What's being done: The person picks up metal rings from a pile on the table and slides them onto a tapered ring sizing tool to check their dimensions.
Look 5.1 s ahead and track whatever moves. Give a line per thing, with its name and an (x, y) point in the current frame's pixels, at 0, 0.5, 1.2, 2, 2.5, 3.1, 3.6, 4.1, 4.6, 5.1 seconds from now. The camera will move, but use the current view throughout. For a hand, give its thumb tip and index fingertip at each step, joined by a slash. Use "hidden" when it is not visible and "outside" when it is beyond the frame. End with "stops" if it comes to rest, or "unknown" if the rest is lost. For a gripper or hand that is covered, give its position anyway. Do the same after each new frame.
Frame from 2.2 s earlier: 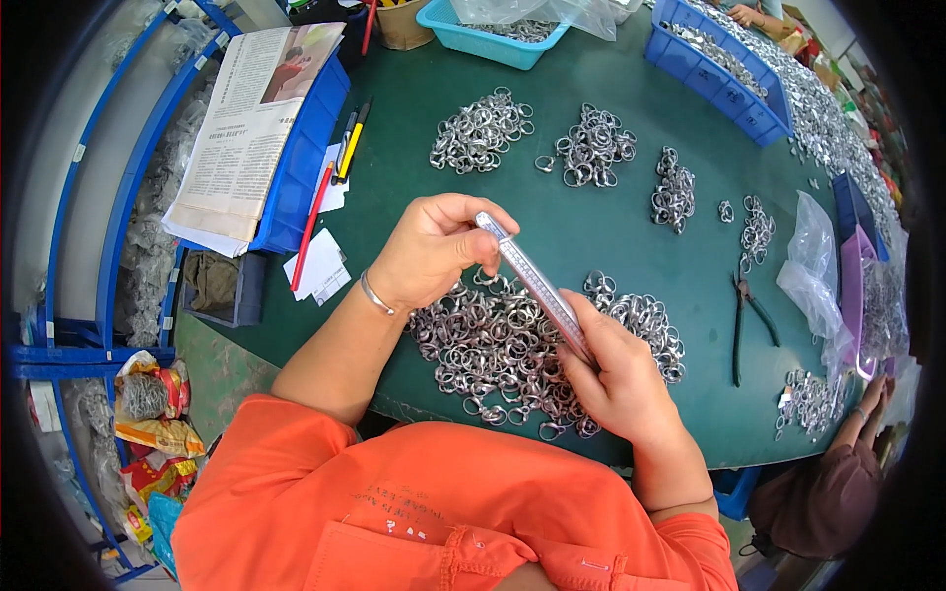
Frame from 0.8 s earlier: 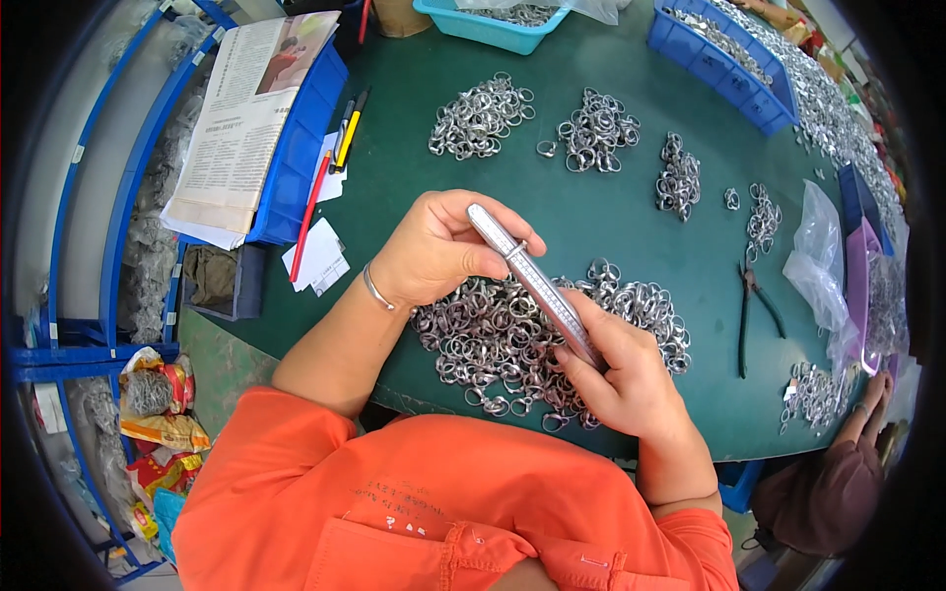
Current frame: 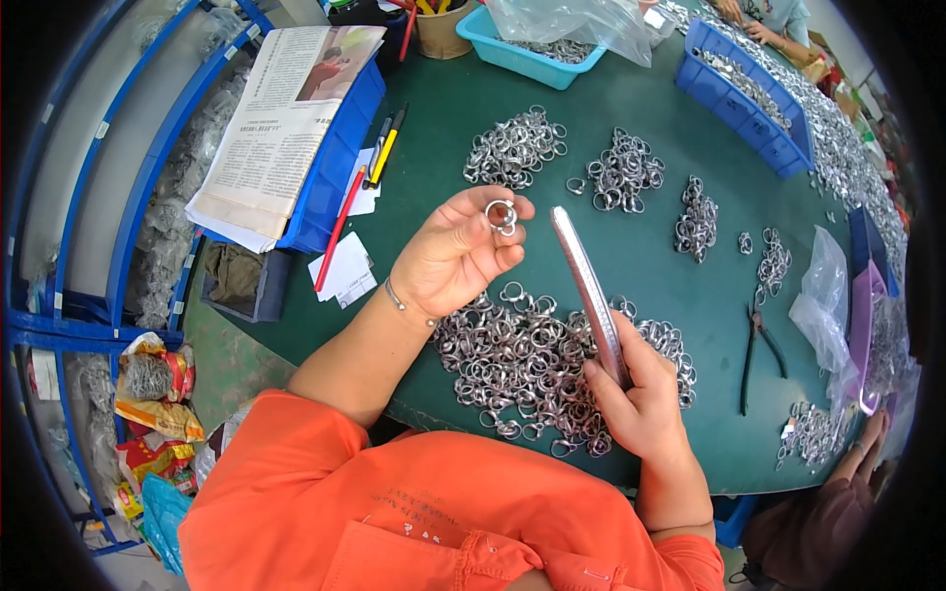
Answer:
tapered metal ring sizing stick: (593, 298) (602, 297) (603, 295) (569, 311) (614, 290) (645, 285) (637, 301) (651, 299) (652, 296) (644, 300)
silver metal ring: (500, 217) (521, 209) (515, 215) (540, 267) (539, 95) hidden hidden hidden hidden hidden
silver metal ring: hidden hidden hidden hidden hidden (520, 284) (585, 326) (589, 336) (588, 340) (581, 341)
left hand: (473, 216)/(504, 192) (489, 202)/(508, 204) (496, 209)/(527, 194) (535, 274)/(548, 262) (518, 84)/(535, 90) (514, 283)/(504, 269) (570, 322)/(580, 321) (569, 326)/(582, 319) (567, 326)/(575, 328) (568, 347)/(572, 319)
right hand: (595, 369)/(604, 313) (599, 365)/(608, 310) (598, 360)/(608, 308) (583, 376)/(587, 320) (600, 360)/(612, 311) (616, 328)/(633, 282) (595, 342)/(621, 285) (600, 350)/(630, 286) (599, 352)/(631, 290) (594, 353)/(621, 292)

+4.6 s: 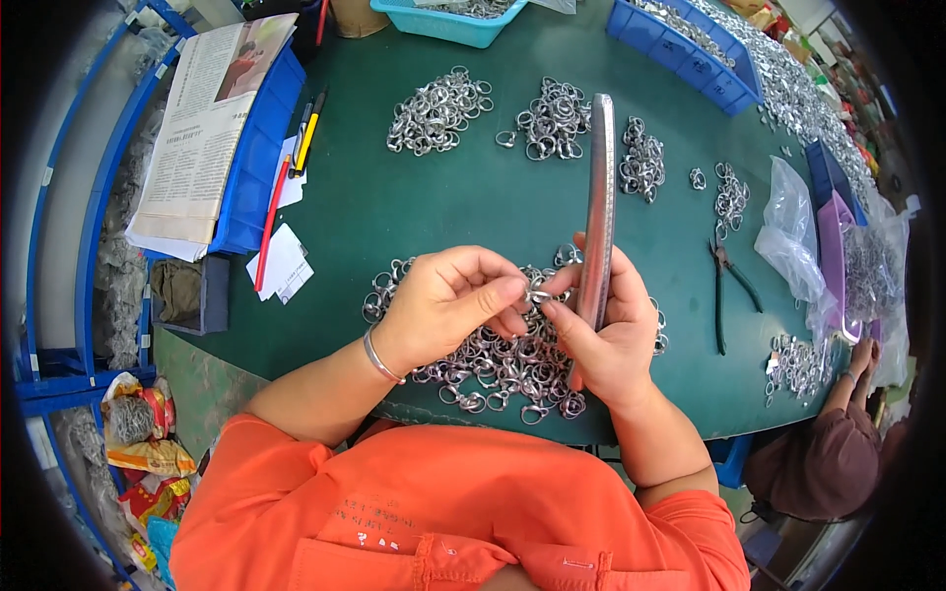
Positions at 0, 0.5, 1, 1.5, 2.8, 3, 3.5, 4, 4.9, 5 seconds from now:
tapered metal ring sizing stick: (600, 239) (592, 244) (600, 246) (542, 253) (486, 290) (530, 243) (658, 229) (631, 230) (615, 247) (618, 247)
silver metal ring: (538, 295) (530, 298) (527, 305) (445, 199) (472, 276) (432, 141) (535, 111) hidden hidden hidden
silver metal ring: hidden hidden hidden hidden hidden hidden hidden (473, 255) (558, 278) (557, 277)
left hand: (511, 284)/(521, 285) (516, 306)/(514, 275) (511, 284)/(525, 289) (432, 203)/(441, 183) (467, 283)/(476, 263) (420, 136)/(436, 133) (529, 113)/(534, 105) (461, 254)/(469, 242) (536, 278)/(542, 274) (535, 277)/(541, 272)
right hand: (552, 307)/(577, 236) (546, 309)/(566, 239) (546, 313)/(578, 246) (544, 330)/(552, 266) (517, 354)/(510, 292) (541, 318)/(535, 266) (639, 242)/(637, 202) (610, 255)/(609, 213) (563, 294)/(602, 231) (565, 292)/(605, 229)

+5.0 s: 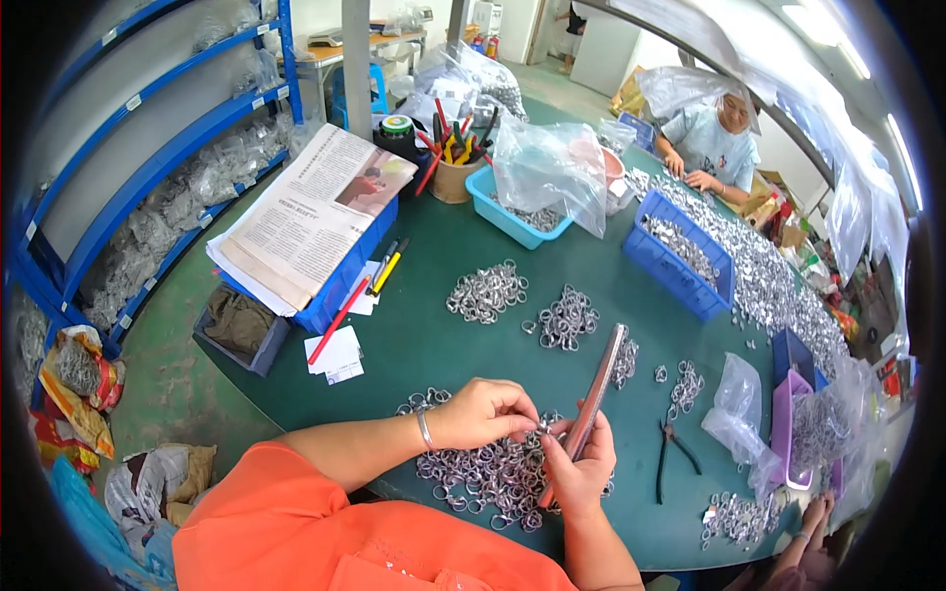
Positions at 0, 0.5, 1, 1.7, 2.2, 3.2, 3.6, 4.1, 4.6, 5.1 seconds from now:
tapered metal ring sizing stick: (588, 414) (591, 416) (588, 405) (591, 406) (584, 407) (555, 418) (561, 417) (585, 411) (584, 408) (582, 404)
silver metal ring: (542, 427) (545, 430) (539, 424) (541, 430) (540, 434) (524, 440) (530, 437) (549, 432) (557, 419) hidden
left hand: (528, 424)/(532, 422) (529, 431)/(533, 428) (524, 421)/(529, 419) (524, 428)/(531, 422) (522, 433)/(530, 425) (515, 431)/(527, 426) (522, 433)/(526, 426) (535, 439)/(540, 429) (547, 424)/(550, 416) (554, 403)/(554, 395)
right hand: (545, 438)/(582, 401) (548, 439)/(581, 402) (544, 434)/(578, 395) (548, 436)/(579, 396) (549, 438)/(573, 398) (523, 447)/(552, 409) (524, 446)/(553, 409) (548, 438)/(575, 403) (554, 425)/(577, 395) (557, 416)/(577, 388)

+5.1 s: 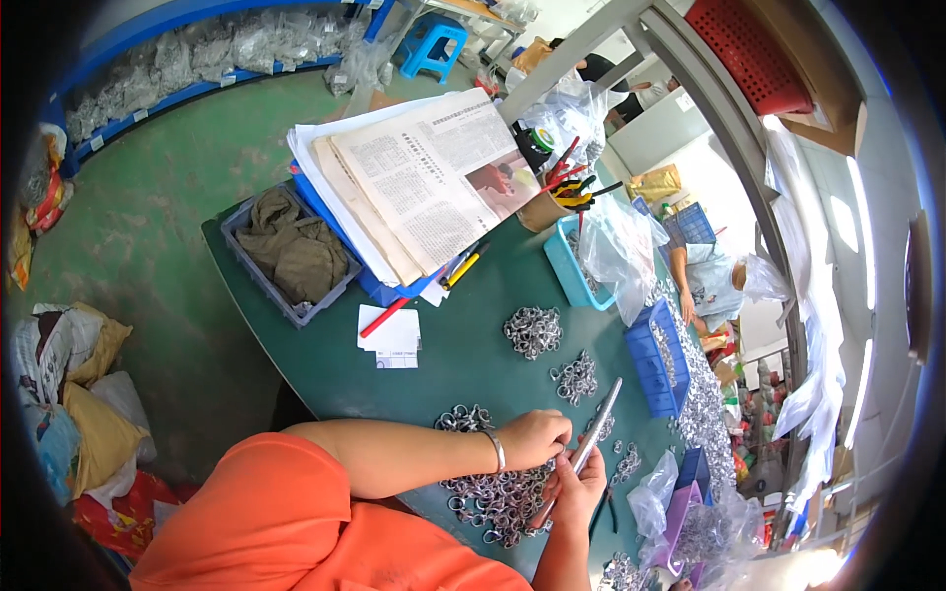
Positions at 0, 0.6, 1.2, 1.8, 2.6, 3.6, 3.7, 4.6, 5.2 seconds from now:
tapered metal ring sizing stick: (582, 454) (594, 437) (595, 434) (600, 433) (591, 460) (599, 465) (592, 467) (602, 466) (601, 467)
left hand: (560, 445)/(562, 439) (576, 433)/(574, 429) (573, 437)/(574, 435) (571, 439)/(573, 437) (564, 446)/(567, 443) (542, 424)/(549, 411) (543, 425)/(547, 415) (534, 448)/(536, 446) (504, 426)/(509, 424)
right hand: (561, 457)/(580, 439) (575, 440)/(588, 428) (578, 440)/(588, 430) (584, 438)/(595, 425) (579, 468)/(589, 451) (588, 471)/(595, 454) (581, 474)/(590, 457) (592, 472)/(597, 456) (592, 473)/(598, 454)

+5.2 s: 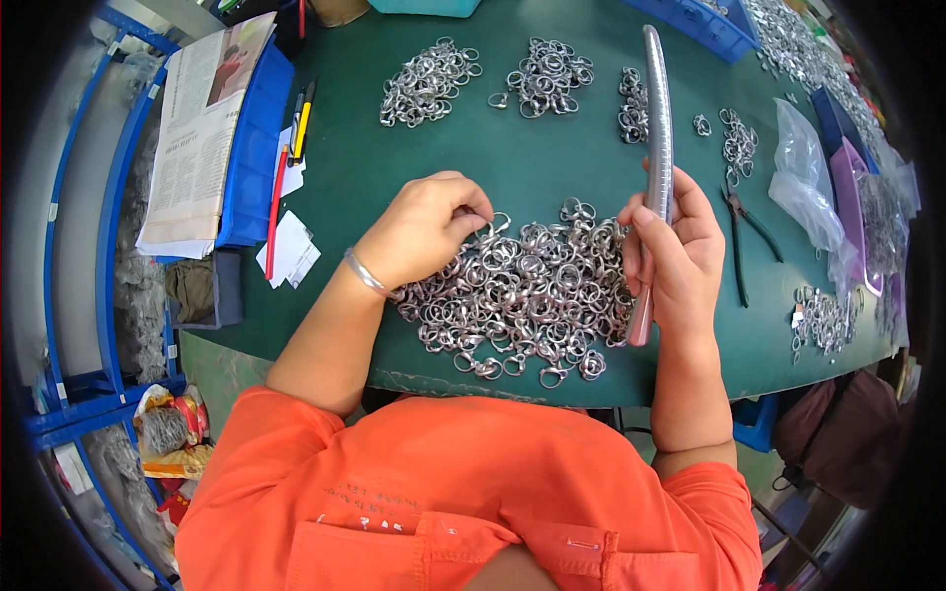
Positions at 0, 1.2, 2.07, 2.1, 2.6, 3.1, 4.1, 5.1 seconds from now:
tapered metal ring sizing stick: (659, 185) (631, 204) (604, 197) (606, 197) (627, 186) (684, 179) (606, 192) (624, 183)
silver metal ring: (497, 223) (588, 240) (575, 243) (574, 243) hidden hidden hidden hidden
silver metal ring: hidden hidden hidden hidden hidden (569, 205) (574, 222) (579, 223)
left hand: (477, 219)/(482, 212) (567, 245)/(573, 228) (549, 247)/(556, 234) (548, 246)/(556, 233) (534, 258)/(546, 249) (562, 188)/(570, 178) (560, 208)/(563, 194) (565, 235)/(564, 204)
right hand: (642, 207)/(645, 165) (589, 256)/(621, 195) (582, 239)/(595, 187) (584, 237)/(596, 188) (601, 220)/(613, 176) (661, 185)/(669, 155) (580, 242)/(594, 185) (595, 239)/(611, 180)

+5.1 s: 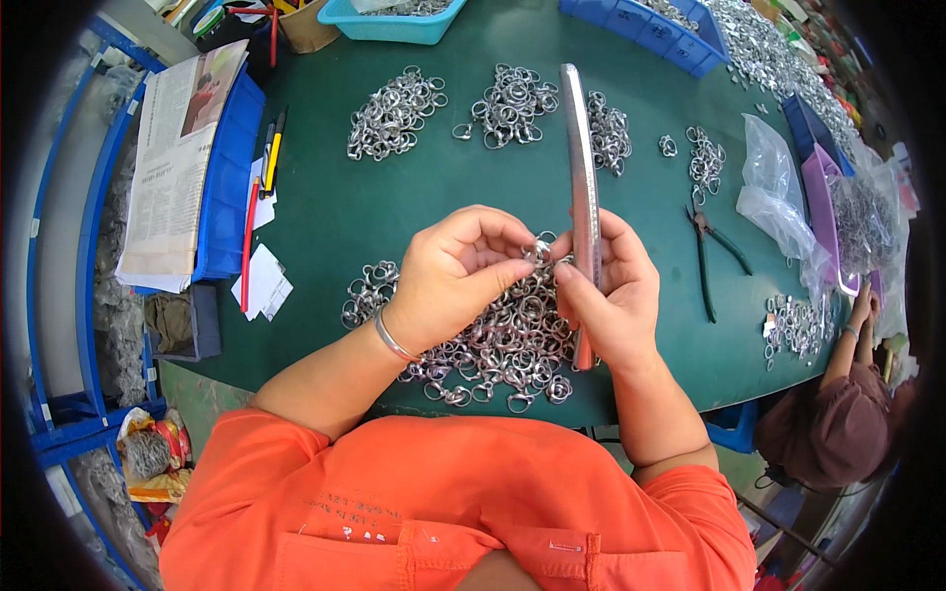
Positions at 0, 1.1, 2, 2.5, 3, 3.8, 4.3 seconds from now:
tapered metal ring sizing stick: (585, 214) (598, 213) (564, 215) (661, 214) (586, 218) (565, 229) (581, 227)
silver metal ring: (541, 256) (554, 270) (536, 275) hidden hidden hidden hidden
silver metal ring: hidden hidden hidden (546, 248) (549, 263) (550, 289) (549, 273)
left hand: (528, 269)/(526, 238) (527, 262)/(536, 253) (515, 252)/(522, 247) (540, 241)/(544, 234) (538, 246)/(544, 258) (536, 299)/(537, 277) (521, 280)/(534, 269)
right hand: (557, 271)/(573, 212) (561, 274)/(585, 213) (541, 283)/(565, 224) (630, 226)/(650, 185) (562, 274)/(576, 213) (544, 289)/(549, 230) (561, 268)/(564, 215)

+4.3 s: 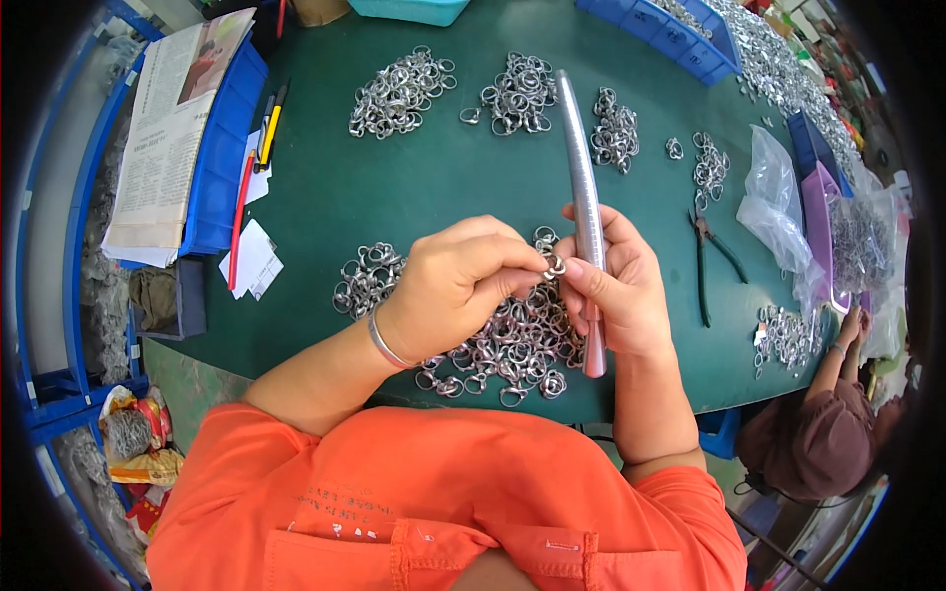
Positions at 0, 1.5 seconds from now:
tapered metal ring sizing stick: (588, 222) (614, 214)
silver metal ring: (553, 266) (523, 240)
left hand: (524, 272)/(539, 261) (519, 255)/(522, 213)
right hand: (567, 262)/(570, 209) (579, 248)/(590, 204)

